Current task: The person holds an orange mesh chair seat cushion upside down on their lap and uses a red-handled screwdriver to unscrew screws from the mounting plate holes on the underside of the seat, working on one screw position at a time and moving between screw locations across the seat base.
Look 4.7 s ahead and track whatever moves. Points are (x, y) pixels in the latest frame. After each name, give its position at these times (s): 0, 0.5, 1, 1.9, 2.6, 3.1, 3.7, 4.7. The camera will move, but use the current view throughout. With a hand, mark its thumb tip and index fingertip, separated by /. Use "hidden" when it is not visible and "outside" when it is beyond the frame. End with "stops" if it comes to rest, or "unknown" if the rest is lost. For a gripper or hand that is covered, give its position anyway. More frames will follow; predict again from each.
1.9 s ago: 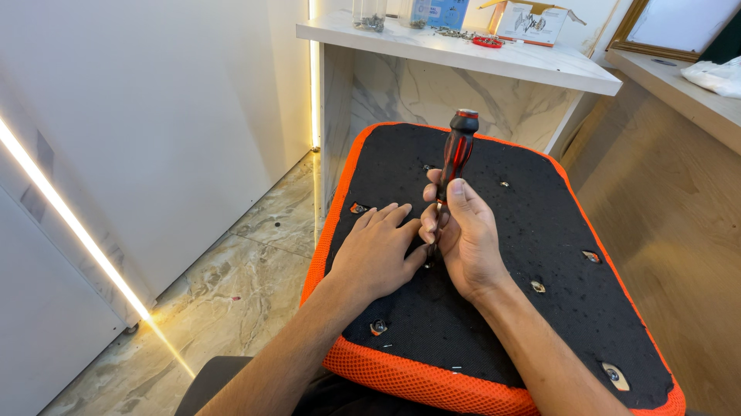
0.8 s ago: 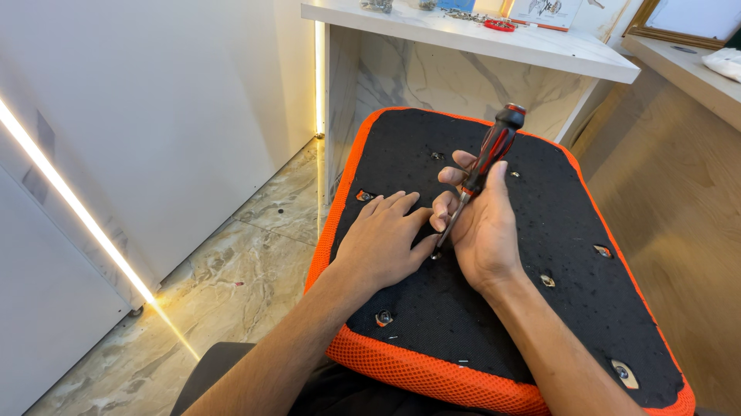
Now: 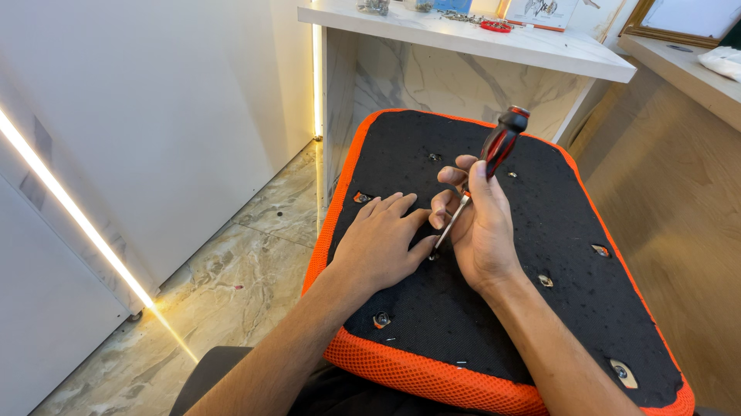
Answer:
red and black screwdriver: (477, 178) (464, 172) (461, 174) (472, 174) (473, 175) (471, 173) (472, 175) (464, 174)
left hand: (433, 243)/(425, 215) (431, 244)/(423, 218) (431, 243)/(423, 220) (423, 231)/(426, 216) (430, 236)/(411, 200) (431, 239)/(417, 202) stops
right hand: (487, 163)/(457, 159) (480, 168)/(442, 164) (486, 167)/(444, 161) (500, 165)/(452, 159) (484, 164)/(458, 161) (482, 165)/(452, 164) (498, 166)/(451, 161) (486, 166)/(447, 157)

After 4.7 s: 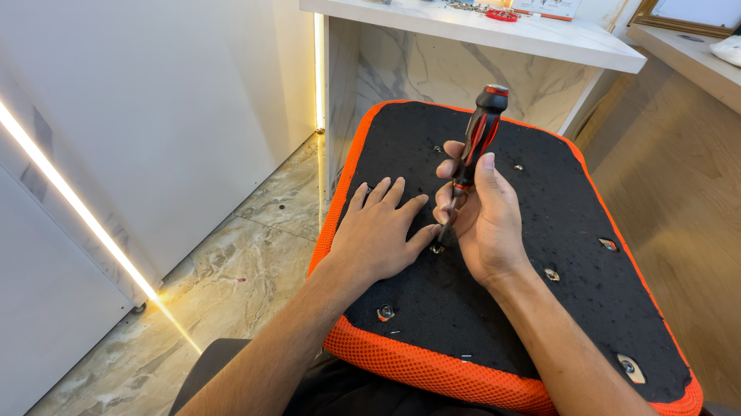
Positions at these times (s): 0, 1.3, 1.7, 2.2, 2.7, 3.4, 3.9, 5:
red and black screwdriver: (469, 164) (478, 168) (474, 167) (475, 165) (478, 165) (479, 167) (499, 179) (474, 175)
right hand: (492, 156)/(451, 148) (507, 155)/(462, 148) (497, 157)/(454, 152) (502, 154)/(455, 151) (505, 153)/(455, 151) (495, 151)/(470, 150) (474, 158)/(475, 151) (498, 155)/(467, 147)

